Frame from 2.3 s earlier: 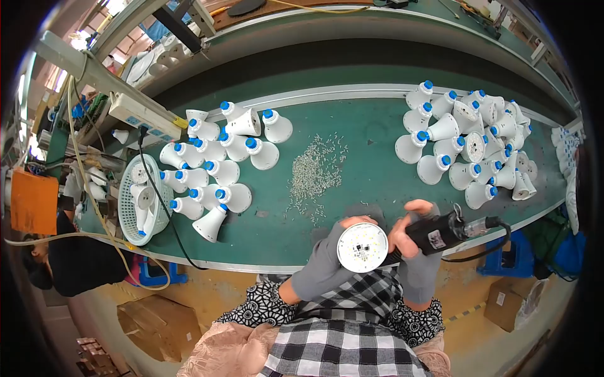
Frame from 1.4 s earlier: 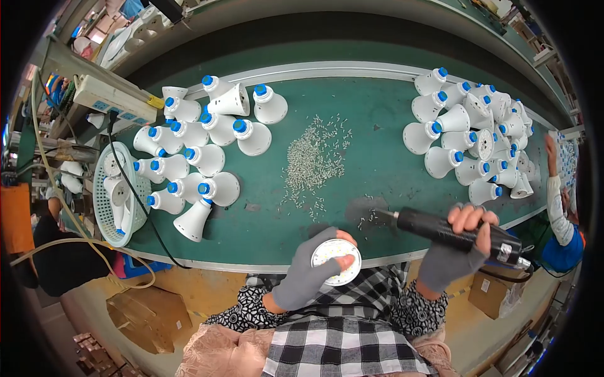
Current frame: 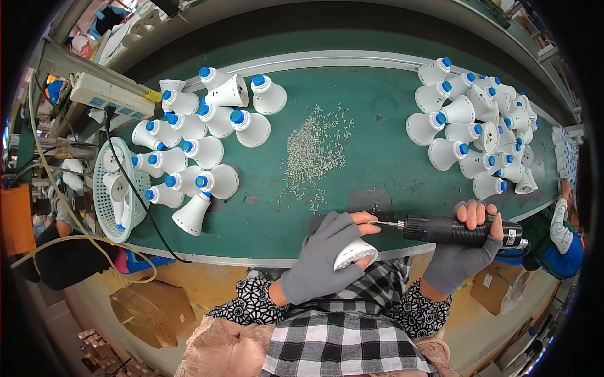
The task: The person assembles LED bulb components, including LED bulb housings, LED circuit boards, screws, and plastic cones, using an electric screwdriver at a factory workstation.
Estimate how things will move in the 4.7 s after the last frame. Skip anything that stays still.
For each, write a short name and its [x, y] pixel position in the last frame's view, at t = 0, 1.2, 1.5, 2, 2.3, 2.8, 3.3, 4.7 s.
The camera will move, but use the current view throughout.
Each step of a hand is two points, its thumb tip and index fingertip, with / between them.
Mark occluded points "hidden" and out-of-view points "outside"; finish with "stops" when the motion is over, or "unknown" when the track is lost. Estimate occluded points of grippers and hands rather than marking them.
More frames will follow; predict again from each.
black electric screwdriver: [455, 232] [452, 288] [450, 289] [449, 286] [453, 279] [459, 276] [475, 271] [455, 211]
white LED bulb housing: [355, 254] [347, 249] [350, 250] [352, 251] [353, 252] [351, 251] [348, 248] [333, 238]
left hand: [368, 259]/[377, 230] [360, 244]/[358, 230] [361, 245]/[359, 231] [362, 248]/[360, 234] [365, 248]/[362, 235] [362, 246]/[361, 232] [364, 247]/[359, 233] [349, 241]/[346, 224]
right hand: [499, 218]/[494, 212] [492, 304]/[495, 283] [480, 311]/[490, 285] [473, 301]/[486, 278] [471, 300]/[484, 270] [465, 302]/[484, 257] [514, 275]/[511, 243] [475, 197]/[479, 190]

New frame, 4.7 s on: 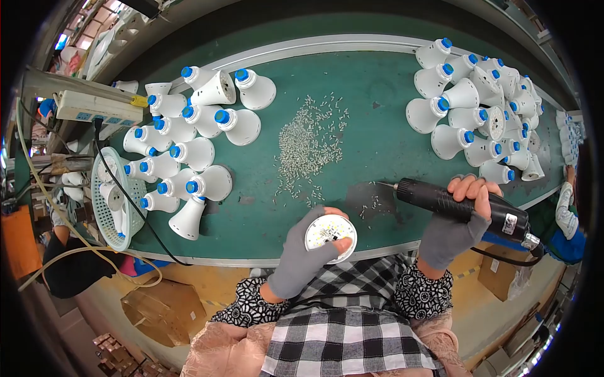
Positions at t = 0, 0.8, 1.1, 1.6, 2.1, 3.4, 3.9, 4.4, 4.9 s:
black electric screwdriver: [461, 208] [468, 232] [468, 234] [473, 236] [465, 278] [448, 302] [473, 283] [389, 232] [462, 234]
white LED bulb housing: [330, 239] [357, 255] [357, 258] [355, 260] [344, 247] [348, 250] [346, 250] [344, 237] [329, 241]
left hand: [347, 243]/[344, 223] [369, 264]/[377, 233] [366, 264]/[378, 233] [363, 266]/[378, 241] [360, 252]/[356, 230] [363, 252]/[358, 231] [360, 254]/[354, 231] [355, 240]/[355, 211] [349, 240]/[347, 226]
right hand: [483, 194]/[487, 186] [512, 216]/[507, 211] [512, 218]/[508, 211] [515, 231]/[515, 208] [510, 289]/[512, 269] [454, 325]/[478, 290] [513, 289]/[518, 263] [361, 245]/[366, 221] [493, 229]/[497, 212]

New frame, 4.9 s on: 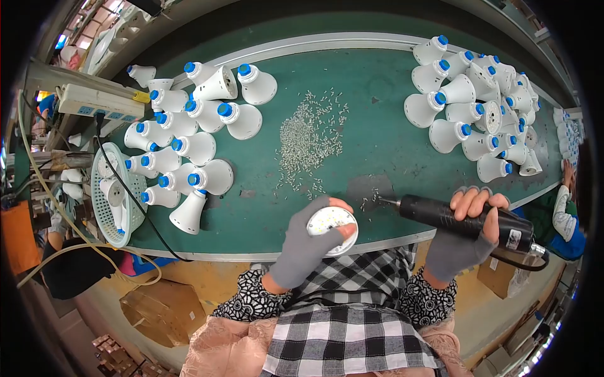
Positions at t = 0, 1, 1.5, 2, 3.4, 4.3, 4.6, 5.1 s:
black electric screwdriver: [462, 221] [470, 240] [473, 250] [474, 246] [463, 281] [457, 295] [453, 292] [450, 291]
white LED bulb housing: [331, 231] [353, 256] [356, 259] [357, 256] [352, 241] stops
left hand: [351, 229]/[348, 216] [372, 263]/[378, 237] [373, 267]/[382, 237] [373, 263]/[382, 231] [367, 241]/[362, 226] [359, 230]/[358, 222] stops
right hand: [493, 215]/[496, 199] [513, 247]/[512, 227] [516, 260]/[518, 238] [516, 255]/[517, 234] [494, 290]/[502, 266] [489, 317]/[501, 283] [480, 315]/[494, 281] [479, 320]/[495, 283]

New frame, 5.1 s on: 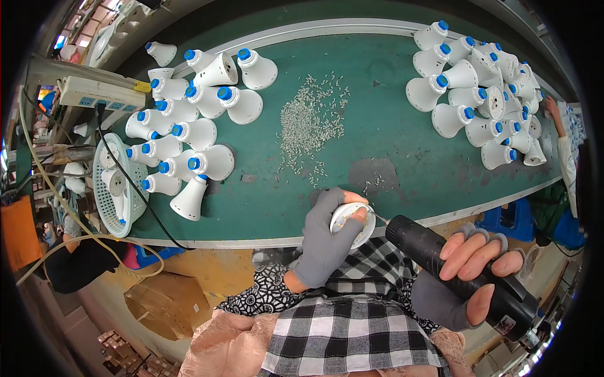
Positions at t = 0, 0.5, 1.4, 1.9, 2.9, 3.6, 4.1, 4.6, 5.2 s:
black electric screwdriver: [458, 273] [457, 272] [487, 232] [455, 207] [454, 192] [446, 201] [424, 210] [435, 234] [458, 189]
white LED bulb housing: [352, 225] [352, 226] [341, 219] [348, 194] hidden hidden hidden hidden hidden
white LED bulb housing: [257, 70] [257, 70] [257, 70] [257, 70] [257, 70] [264, 76] [374, 206] [344, 222] [340, 232]
left hand: [362, 212]/[362, 205] [362, 213]/[362, 206] [326, 188]/[352, 196] [312, 156]/[361, 165] [539, 150]/[551, 140] [247, 86]/[247, 72] [374, 237]/[370, 176] [358, 224]/[360, 203] [351, 234]/[353, 215]
right hand: [489, 304]/[505, 265] [485, 299]/[502, 264] [539, 233]/[533, 216] [474, 179]/[466, 181] [450, 190]/[440, 177] [462, 185]/[455, 177] [400, 220]/[394, 183] [406, 240]/[414, 214] [482, 177]/[485, 170]

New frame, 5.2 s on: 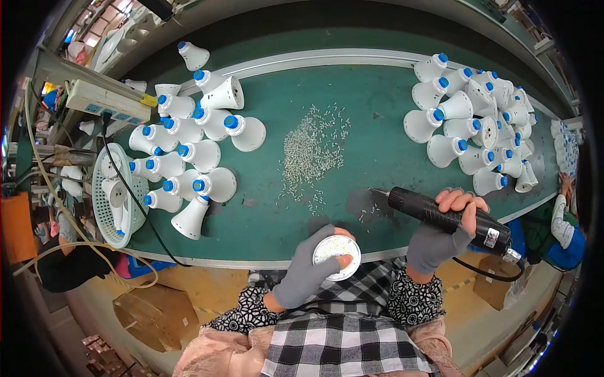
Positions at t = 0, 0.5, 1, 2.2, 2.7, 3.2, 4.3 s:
black electric screwdriver: [448, 219] [457, 234] [464, 254] [465, 277] [451, 291] [451, 289] [389, 239]
white LED bulb housing: [337, 257] [344, 257] [352, 271] [344, 256] [351, 260] [352, 262] [349, 225]
left hand: [347, 260]/[349, 242] [357, 263]/[363, 234] [363, 279]/[378, 244] [355, 259]/[355, 241] [360, 261]/[358, 243] [360, 262]/[358, 245] [330, 230]/[349, 215]
right hand: [471, 208]/[474, 200] [499, 228]/[495, 217] [508, 249]/[506, 234] [508, 283]/[507, 266] [481, 300]/[488, 280] [476, 296]/[485, 278] [356, 254]/[369, 217]

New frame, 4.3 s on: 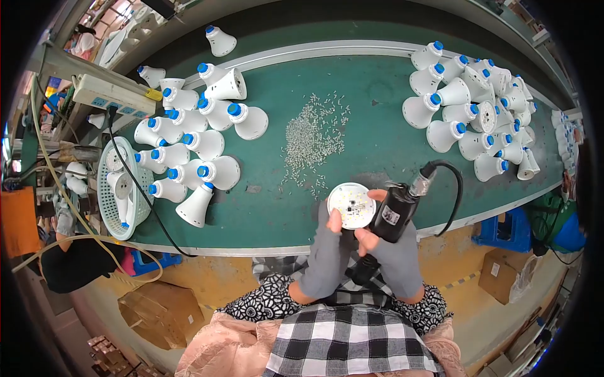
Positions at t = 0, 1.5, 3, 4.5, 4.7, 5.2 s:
black electric screwdriver: [391, 219] [458, 203] [465, 218] [447, 224] [447, 223] [455, 220]
white LED bulb housing: [351, 206] [348, 231] [360, 250] [346, 238] [347, 238] [346, 258]
left hand: [332, 210]/[351, 199] [363, 236]/[360, 214] [359, 253]/[380, 228] [359, 244]/[356, 221] [358, 244]/[356, 220] [359, 268]/[373, 234]
right hand: [359, 234]/[371, 197] [483, 188]/[484, 180] [502, 204]/[500, 190] [489, 211]/[488, 194] [489, 211]/[489, 194] [499, 204]/[493, 193]

